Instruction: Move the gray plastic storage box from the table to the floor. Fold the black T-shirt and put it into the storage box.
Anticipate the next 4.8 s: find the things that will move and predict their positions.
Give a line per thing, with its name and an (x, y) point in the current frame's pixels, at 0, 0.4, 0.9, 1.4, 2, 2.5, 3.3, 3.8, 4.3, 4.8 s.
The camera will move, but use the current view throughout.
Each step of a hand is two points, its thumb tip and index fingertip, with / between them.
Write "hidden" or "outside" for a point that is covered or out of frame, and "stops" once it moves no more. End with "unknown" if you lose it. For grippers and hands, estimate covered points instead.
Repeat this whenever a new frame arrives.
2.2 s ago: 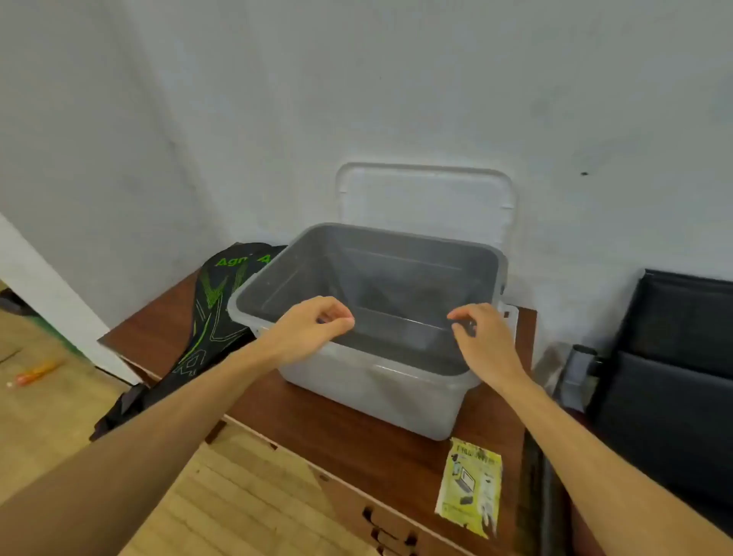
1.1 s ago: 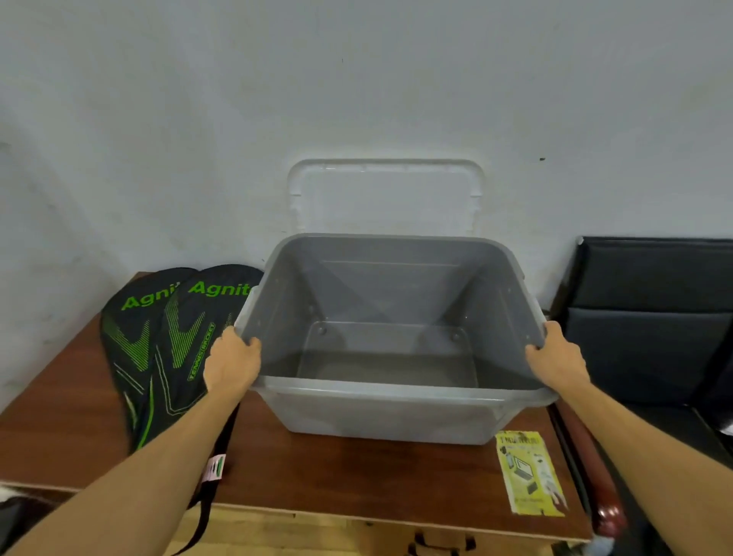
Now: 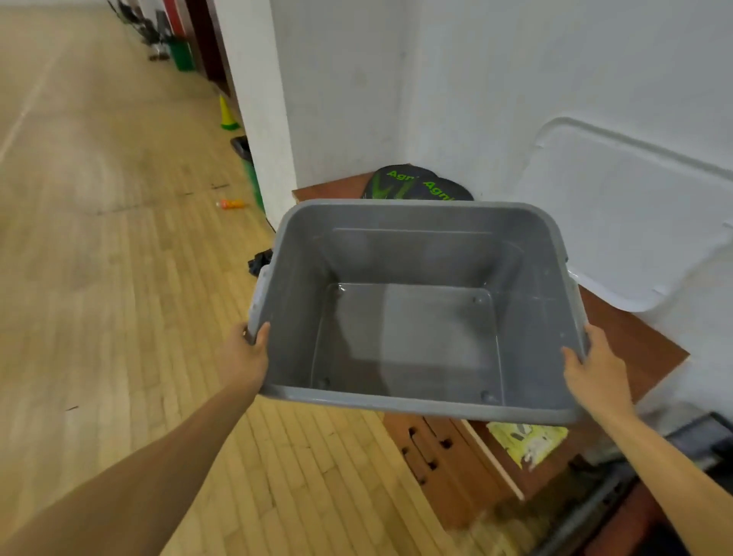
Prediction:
gray plastic storage box: (415, 312) (300, 434) outside outside outside outside outside outside hidden hidden
left hand: (265, 322)/(260, 337) (95, 514)/(97, 537) outside outside outside outside outside outside outside outside
right hand: (564, 352)/(579, 332) (463, 400)/(470, 369) (548, 544)/(534, 495) outside outside outside outside outside outside outside

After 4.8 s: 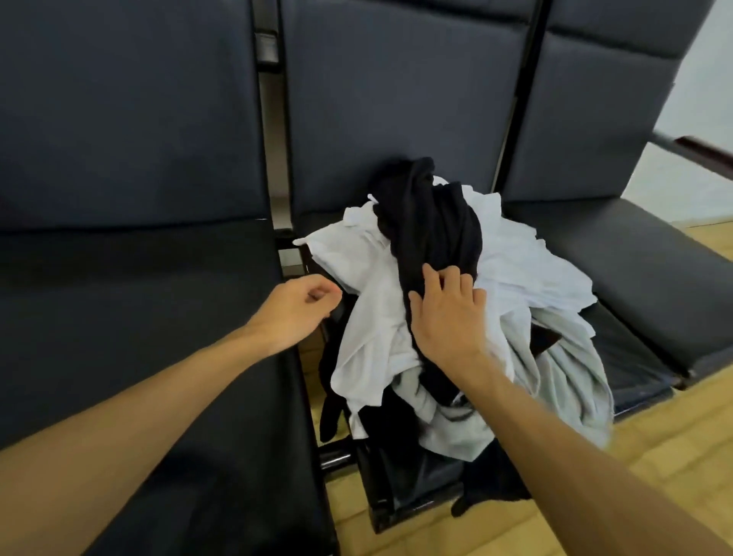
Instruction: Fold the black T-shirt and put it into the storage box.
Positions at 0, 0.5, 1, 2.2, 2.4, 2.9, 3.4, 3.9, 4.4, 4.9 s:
black T-shirt: (431, 238) (433, 279) hidden hidden hidden hidden hidden hidden hidden hidden
left hand: (338, 294)/(346, 294) (330, 263)/(342, 267) outside/(24, 342) (83, 471)/(95, 455) outside outside outside outside outside outside
right hand: (416, 303)/(432, 281) (455, 227)/(436, 227) outside (90, 437)/(66, 461) (157, 370)/(146, 380) (68, 452)/(82, 388) (139, 382)/(125, 395) (135, 335)/(131, 326) (93, 408)/(71, 415) (210, 367)/(203, 369)

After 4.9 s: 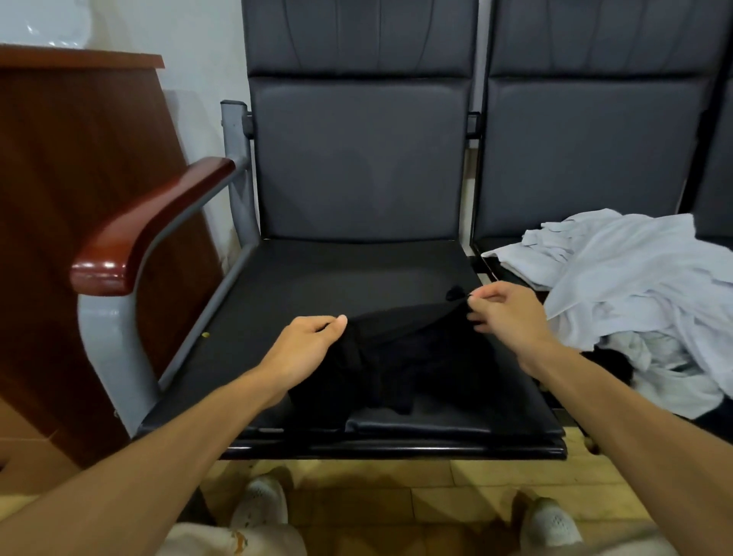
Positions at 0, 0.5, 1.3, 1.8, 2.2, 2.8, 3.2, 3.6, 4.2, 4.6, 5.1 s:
black T-shirt: (401, 358) (408, 353) (403, 348) (368, 341) (392, 369) (416, 360) (381, 357) (386, 339) (425, 356) (391, 350) (415, 353)
left hand: (346, 314)/(346, 345) (383, 391)/(388, 354) (312, 357)/(319, 337) (307, 292)/(318, 305) (341, 324)/(346, 370) (409, 410)/(427, 372) (323, 333)/(348, 316) (423, 405)/(401, 339) (369, 324)/(382, 330) (374, 295)/(389, 309) (349, 330)/(369, 321)
right hand: (468, 299)/(466, 298) (435, 349)/(428, 342) (511, 316)/(495, 307) (394, 355)/(390, 340) (451, 343)/(451, 319) (467, 360)/(461, 330) (476, 353)/(471, 350) (455, 375)/(439, 362) (530, 305)/(517, 292) (388, 382)/(399, 334) (475, 317)/(463, 307)

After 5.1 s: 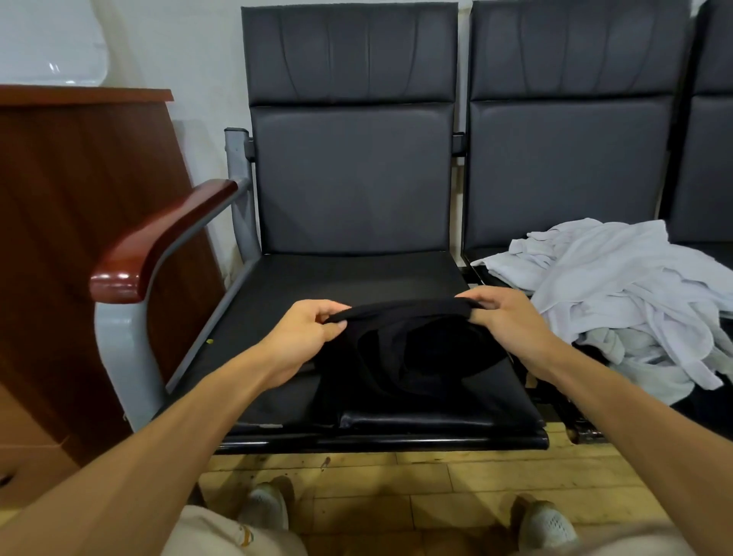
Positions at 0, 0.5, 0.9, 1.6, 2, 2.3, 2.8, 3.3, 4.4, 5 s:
black T-shirt: (403, 350) (412, 350) (375, 368) (397, 351) (402, 390) (394, 374) (389, 346) (437, 354) (419, 402) (421, 388)
left hand: (341, 330)/(360, 321) (358, 308)/(368, 316) (358, 334)/(363, 329) (352, 297)/(360, 300) (360, 424)/(365, 369) (348, 371)/(366, 347) (307, 323)/(324, 310) (425, 394)/(411, 378) (336, 370)/(366, 390) (331, 345)/(332, 334)
right hand: (458, 316)/(446, 307) (467, 298)/(465, 294) (381, 352)/(396, 327) (455, 273)/(479, 302) (436, 381)/(441, 381) (449, 396)/(431, 352) (444, 302)/(443, 305) (477, 295)/(470, 299) (467, 364)/(475, 373) (469, 316)/(469, 330)

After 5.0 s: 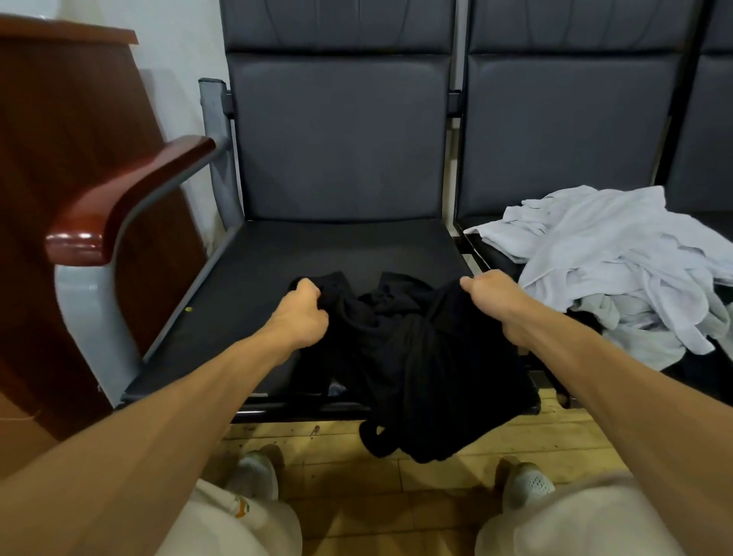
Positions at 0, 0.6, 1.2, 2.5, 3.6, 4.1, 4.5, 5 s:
black T-shirt: (412, 355) (387, 347) (384, 327) (408, 331) (411, 362) (398, 354) (380, 335) (366, 332)
left hand: (318, 312)/(319, 301) (295, 308)/(291, 272) (343, 343)/(345, 324) (360, 344)/(403, 320) (427, 303)/(448, 330) (340, 375)/(357, 363) (305, 321)/(302, 310) (242, 300)/(252, 300)
right hand: (463, 282)/(462, 296) (476, 306)/(485, 267) (420, 355)/(418, 336) (459, 272)/(477, 299) (459, 281)/(454, 281) (462, 308)/(454, 309) (463, 282)/(447, 281) (478, 276)/(465, 275)

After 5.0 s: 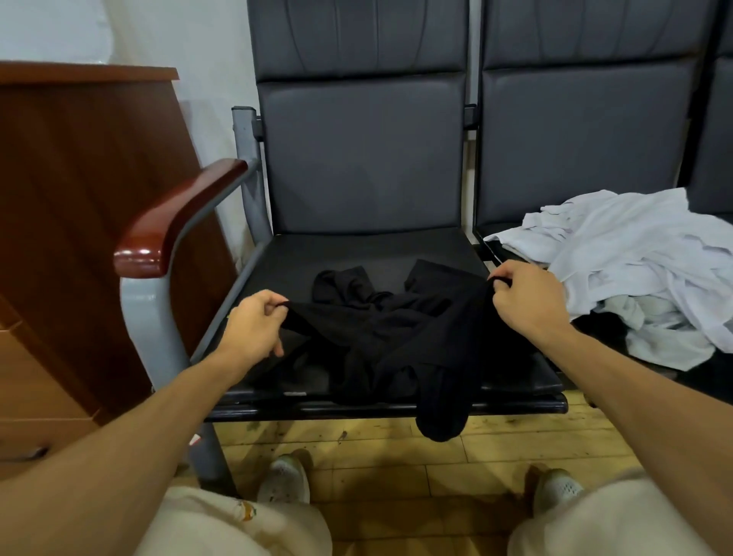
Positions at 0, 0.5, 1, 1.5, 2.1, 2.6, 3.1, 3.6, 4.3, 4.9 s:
black T-shirt: (395, 335) (394, 326) (387, 317) (382, 333) (387, 333) (366, 326) (364, 347) (394, 350) (395, 372) (400, 371)
left hand: (280, 307)/(289, 307) (236, 289)/(251, 268) (293, 304)/(305, 298) (289, 286)/(300, 283) (287, 330)/(301, 317) (285, 358)/(285, 343) (248, 339)/(259, 318) (350, 320)/(344, 344) (338, 352)/(350, 358) (350, 352)/(372, 336)
right hand: (501, 280)/(489, 279) (532, 269)/(524, 264) (354, 381)/(361, 352) (418, 271)/(416, 279) (435, 281)/(435, 284) (384, 356)/(375, 339) (396, 380)/(389, 384) (464, 343)/(453, 334) (465, 359)/(457, 362) (453, 334)/(448, 315)

